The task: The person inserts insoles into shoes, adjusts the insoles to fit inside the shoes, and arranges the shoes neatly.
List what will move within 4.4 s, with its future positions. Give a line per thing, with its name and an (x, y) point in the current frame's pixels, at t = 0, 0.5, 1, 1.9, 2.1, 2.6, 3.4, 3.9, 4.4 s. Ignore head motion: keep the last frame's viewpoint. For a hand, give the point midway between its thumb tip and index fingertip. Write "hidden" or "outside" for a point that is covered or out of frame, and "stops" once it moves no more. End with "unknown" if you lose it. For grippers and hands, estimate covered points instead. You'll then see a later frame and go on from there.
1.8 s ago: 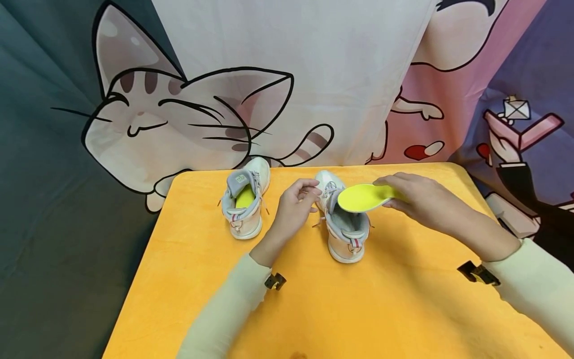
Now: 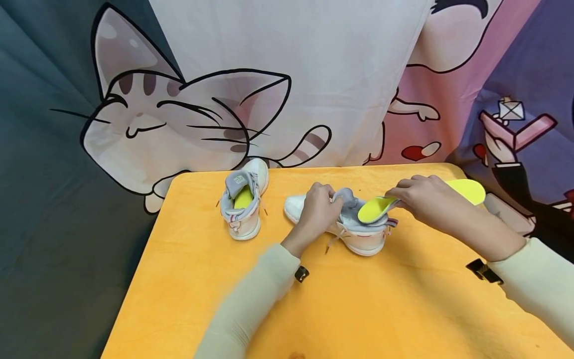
neon yellow insole: (417, 197) (393, 206) (378, 210) (368, 213) (365, 212) (361, 216) (357, 217) (355, 216) (349, 218)
left hand: (337, 201) (339, 203) (325, 197) (312, 215) stops
right hand: (393, 205) (374, 212) (364, 216) (350, 211) (350, 212) (369, 225) (382, 222) (372, 216) (360, 224)

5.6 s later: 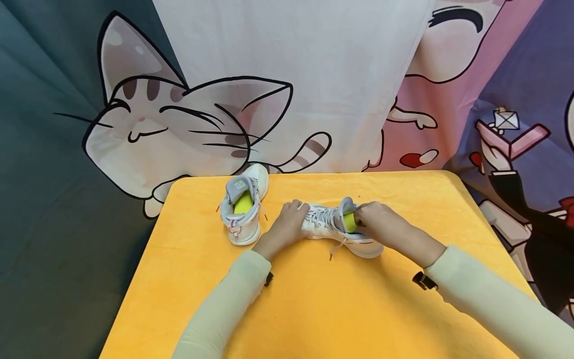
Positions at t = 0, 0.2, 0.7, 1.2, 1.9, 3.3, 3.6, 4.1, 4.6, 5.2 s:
right hand: (360, 230) (358, 230) (361, 231) (371, 232) (371, 237) (334, 223) (334, 224) (342, 234) (342, 228) (343, 237)

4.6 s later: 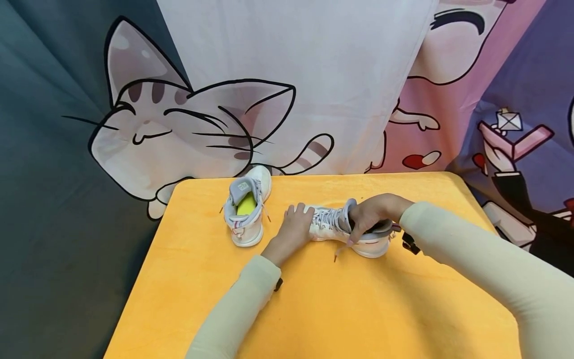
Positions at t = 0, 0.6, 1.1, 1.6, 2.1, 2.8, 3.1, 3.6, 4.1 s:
neon yellow insole: hidden (353, 229) (357, 229) (360, 229) (360, 229) (359, 230) (349, 228) (333, 216) (323, 207)
white and peach sneaker: (343, 226) (343, 227) (343, 227) (345, 227) (344, 227) (344, 229) (339, 223) (329, 214) (322, 207)
left hand: (314, 227) (315, 228) (314, 228) (317, 237) (348, 251) (353, 246) (345, 240) (324, 226) (312, 215)
right hand: (345, 229) (346, 238) (347, 239) (363, 209) (366, 207) (365, 217) (360, 215) (348, 211) (339, 204)

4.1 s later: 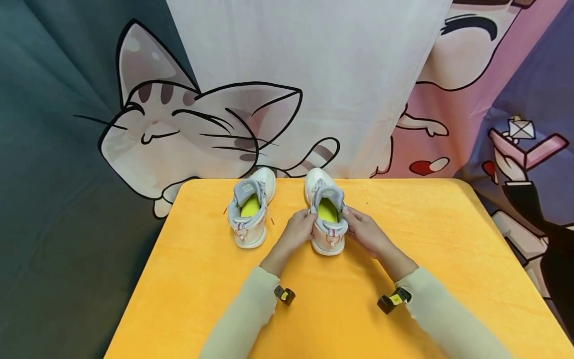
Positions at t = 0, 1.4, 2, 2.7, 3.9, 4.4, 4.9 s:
white and peach sneaker: (251, 207) (251, 207) (251, 207) (251, 207) (256, 209) (279, 210) (289, 209)
left hand: (316, 219) (309, 213) (265, 215) (217, 201) (238, 210) (261, 213) (274, 211)

